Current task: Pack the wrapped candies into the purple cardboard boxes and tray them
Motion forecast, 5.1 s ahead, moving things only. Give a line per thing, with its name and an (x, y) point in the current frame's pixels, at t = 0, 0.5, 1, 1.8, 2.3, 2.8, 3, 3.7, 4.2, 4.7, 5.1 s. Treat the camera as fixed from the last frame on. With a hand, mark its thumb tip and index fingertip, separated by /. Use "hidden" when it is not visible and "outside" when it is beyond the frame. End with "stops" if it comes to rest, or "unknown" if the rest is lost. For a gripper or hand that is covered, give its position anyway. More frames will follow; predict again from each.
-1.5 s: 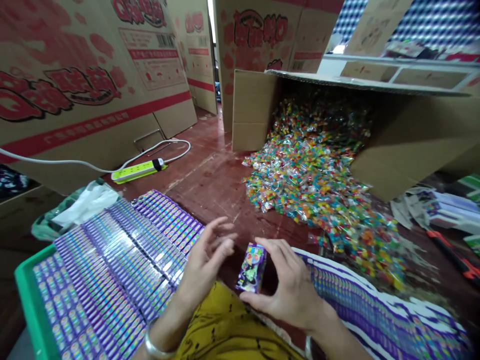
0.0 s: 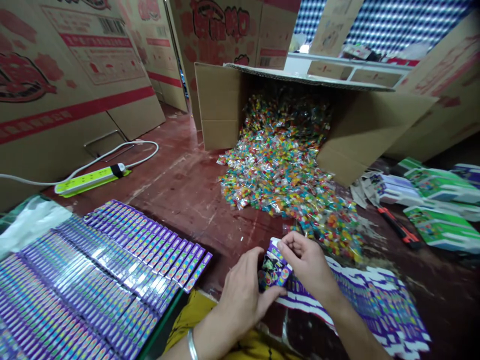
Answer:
small purple candy box: (275, 268) (253, 277) (259, 270) (261, 277) (259, 284) (260, 285) (262, 287) (267, 277) (260, 258) (262, 262) (259, 264)
clear packet of colorful candies: hidden hidden hidden hidden hidden hidden hidden hidden (321, 222) (270, 249) hidden
left hand: (279, 290)/(265, 254) (260, 291)/(268, 257) (251, 270)/(261, 267) (255, 274)/(255, 255) (257, 277)/(248, 260) (257, 279)/(253, 251) (259, 282)/(258, 254) (263, 276)/(253, 261) (255, 269)/(257, 258) (258, 273)/(260, 264) (260, 274)/(251, 243)

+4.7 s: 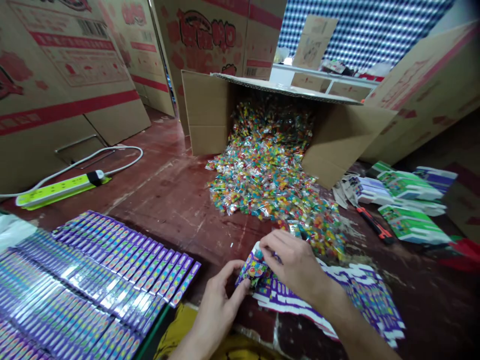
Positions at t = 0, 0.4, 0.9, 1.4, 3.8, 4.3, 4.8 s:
small purple candy box: (253, 268) (251, 270) (253, 283) (254, 282) hidden hidden hidden
row of packed purple boxes: (127, 251) (127, 251) (127, 251) (127, 251) (156, 258) (143, 256) (118, 247)
left hand: (249, 279)/(251, 270) (251, 280)/(242, 249) (254, 286)/(244, 263) (252, 290)/(248, 255) (73, 211)/(71, 207) (78, 221)/(79, 218) (60, 215)/(59, 211)
right hand: (265, 248)/(262, 255) (266, 260)/(261, 251) (262, 265)/(263, 261) (252, 258)/(259, 265) unknown

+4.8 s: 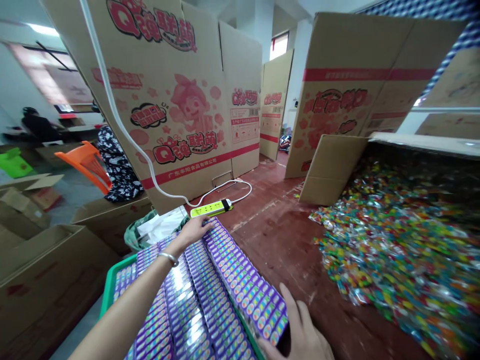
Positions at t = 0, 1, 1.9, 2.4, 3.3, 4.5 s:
row of packed purple boxes: (239, 272) (230, 259) (229, 255) (228, 254) (232, 260) (236, 257)
left hand: (213, 225)/(212, 221) (206, 216)/(205, 210) (254, 295)/(258, 261) (258, 290)/(261, 264) (253, 330)/(255, 332) outside
right hand: (275, 327)/(283, 286) (252, 307)/(266, 268) (249, 313)/(270, 267) (247, 313)/(268, 264) (274, 309)/(266, 276) outside

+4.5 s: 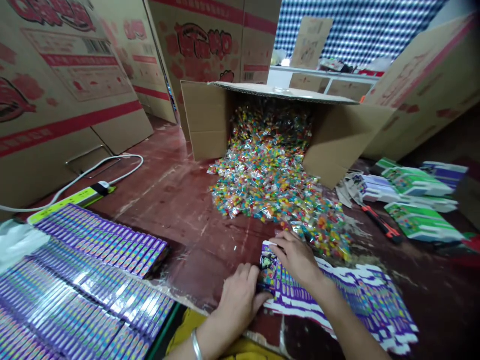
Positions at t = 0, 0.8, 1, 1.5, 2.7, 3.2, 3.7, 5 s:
small purple candy box: (269, 267) (257, 293) (255, 291) (252, 284) (254, 295) (252, 296) (243, 281) (250, 264)
clear packet of colorful candies: hidden hidden hidden hidden hidden hidden (300, 232) (253, 247)
left hand: (270, 294)/(262, 283) (253, 318)/(268, 287) outside/(276, 308) (256, 280)/(250, 265) (252, 290)/(248, 272) (250, 287)/(252, 264) (235, 267)/(225, 261) (247, 277)/(249, 259)

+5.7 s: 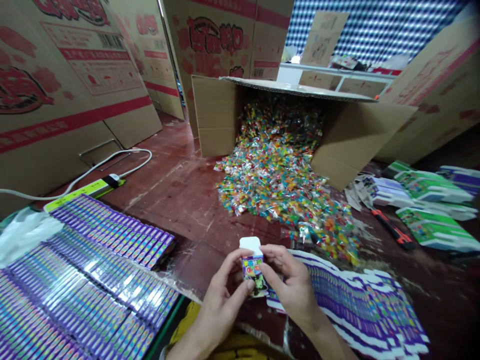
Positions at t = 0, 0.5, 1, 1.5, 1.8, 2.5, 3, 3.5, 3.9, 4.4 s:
small purple candy box: (253, 270) (253, 280) (254, 281) (248, 285) (240, 289) (218, 289) (175, 265) (167, 253) stops
left hand: (254, 281)/(252, 256) (251, 274)/(243, 254) (249, 282)/(247, 256) (244, 283)/(247, 260) (237, 279)/(238, 261) (213, 322)/(211, 265) (135, 258)/(134, 245) (211, 181)/(210, 178) (235, 159)/(234, 155) (251, 165)/(247, 159)
right hand: (262, 266)/(260, 255) (261, 263)/(260, 259) (250, 260)/(257, 266) (251, 266)/(252, 270) (246, 269)/(245, 273) (224, 320)/(214, 260) (165, 287)/(175, 229) (272, 185)/(278, 176) (335, 196)/(333, 193) (298, 182)/(293, 170)

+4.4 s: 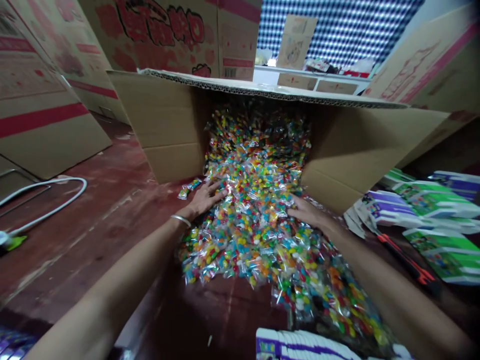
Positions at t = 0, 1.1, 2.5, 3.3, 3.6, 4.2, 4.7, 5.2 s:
small purple candy box: (266, 347) (266, 347) outside outside outside outside outside outside
pile of wrapped candies: (255, 220) (251, 273) (230, 339) stops
left hand: (225, 193)/(222, 182) (194, 233)/(185, 211) outside unknown
right hand: (289, 210)/(282, 194) (293, 243)/(284, 219) outside outside unknown

